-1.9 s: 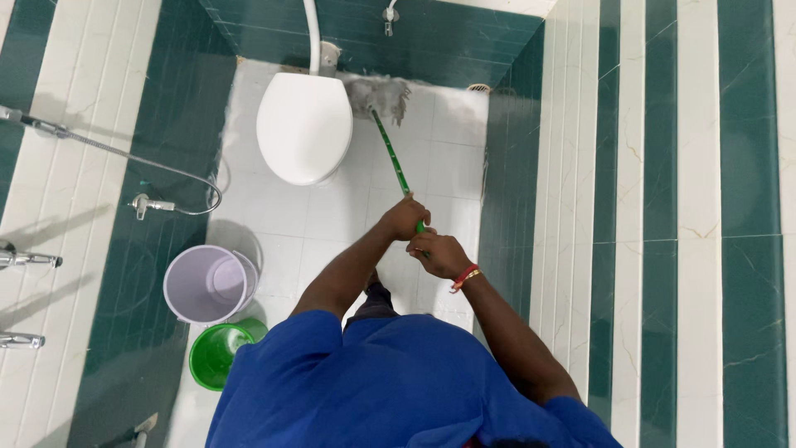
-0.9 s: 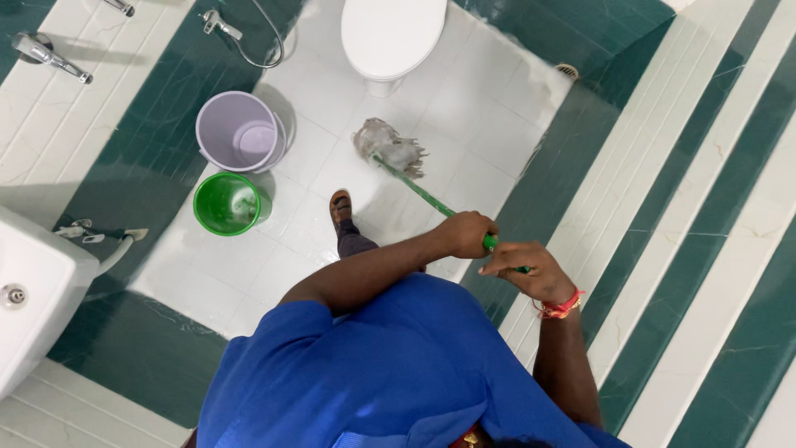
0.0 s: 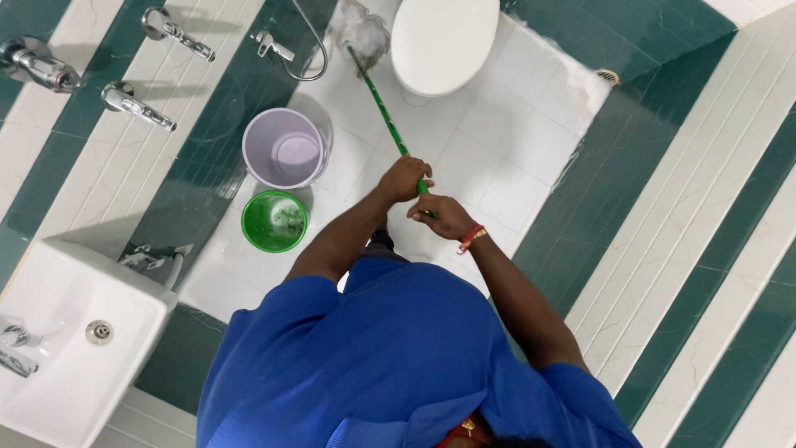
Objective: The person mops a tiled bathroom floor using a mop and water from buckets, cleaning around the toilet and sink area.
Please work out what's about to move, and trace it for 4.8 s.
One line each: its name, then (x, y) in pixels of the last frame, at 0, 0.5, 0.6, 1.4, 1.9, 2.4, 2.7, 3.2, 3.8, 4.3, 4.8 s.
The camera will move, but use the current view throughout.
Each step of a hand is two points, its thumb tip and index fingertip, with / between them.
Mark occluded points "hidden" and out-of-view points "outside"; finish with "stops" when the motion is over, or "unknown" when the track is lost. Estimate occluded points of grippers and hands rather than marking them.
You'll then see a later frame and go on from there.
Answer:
green-handled string mop: (384, 115) (436, 245) (442, 263) (377, 118) (355, 76) (384, 204) (399, 264) (377, 187) (346, 34) (361, 158) (379, 246)
left hand: (431, 185)/(426, 179) (506, 340)/(514, 323) (512, 352)/(522, 344) (442, 205)/(446, 194) (387, 164)/(394, 145) (445, 305)/(453, 293) (460, 367)/(468, 361) (426, 293)/(436, 279) (375, 127)/(378, 123) (407, 268)/(415, 259) (428, 376)/(446, 363)
right hand: (412, 218)/(410, 216) (496, 367)/(494, 352) (509, 383)/(506, 371) (412, 197)/(412, 194) (358, 166)/(359, 165) (424, 328)/(423, 322) (451, 398)/(449, 389) (405, 294)/(398, 291) (339, 128)/(338, 129) (377, 290)/(376, 276) (416, 363)/(412, 351)

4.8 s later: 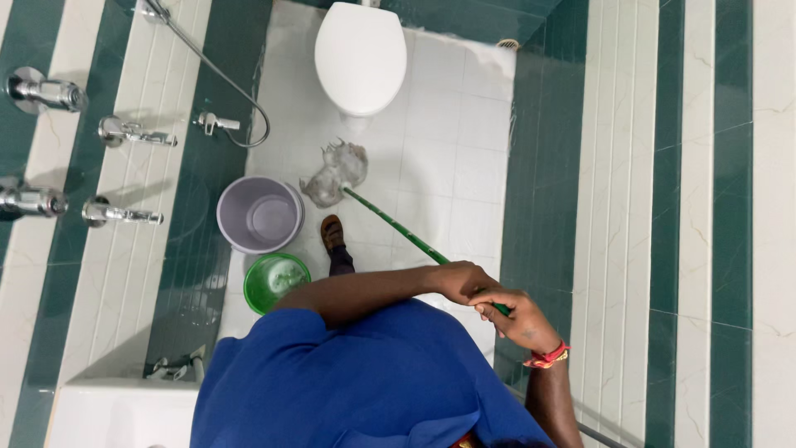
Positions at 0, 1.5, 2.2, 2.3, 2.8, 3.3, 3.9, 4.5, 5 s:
green-handled string mop: (398, 227) (369, 147) (455, 249) (455, 237) (451, 102) (453, 81) (447, 204) (472, 133) (485, 44)
left hand: (492, 318)/(500, 303) (452, 231)/(458, 220) (499, 362)/(508, 358) (495, 347)/(503, 344) (461, 196)/(468, 193) (455, 187)/(466, 181) (459, 331)/(477, 338) (464, 237)/(474, 235) (458, 128)/(473, 117)
right hand: (477, 308)/(468, 300) (434, 230)/(434, 223) (501, 346)/(502, 341) (497, 328)/(497, 325) (451, 178)/(452, 181) (451, 167)/(451, 165) (457, 317)/(465, 306) (469, 203)/(470, 201) (458, 102)/(455, 101)

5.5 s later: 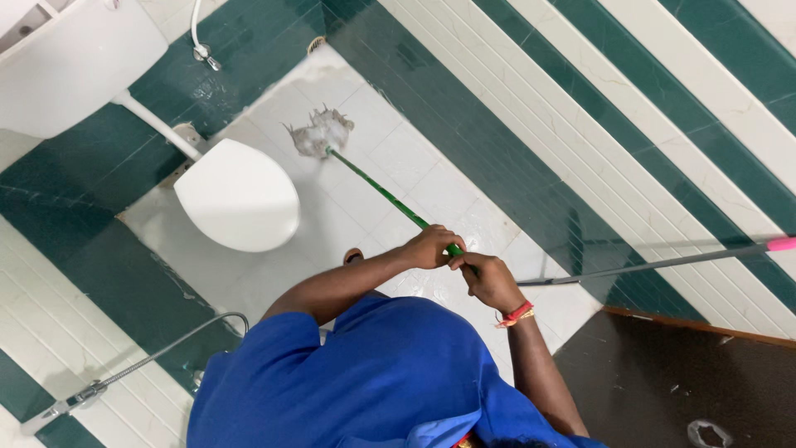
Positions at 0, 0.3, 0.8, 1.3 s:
green-handled string mop: (378, 188) (430, 263) (418, 230) (345, 110)
left hand: (456, 260)/(462, 250) (503, 339)/(508, 337) (480, 309)/(488, 309) (389, 184)/(395, 172)
right hand: (462, 270)/(451, 265) (521, 352)/(507, 340) (489, 317)/(478, 311) (387, 188)/(375, 183)

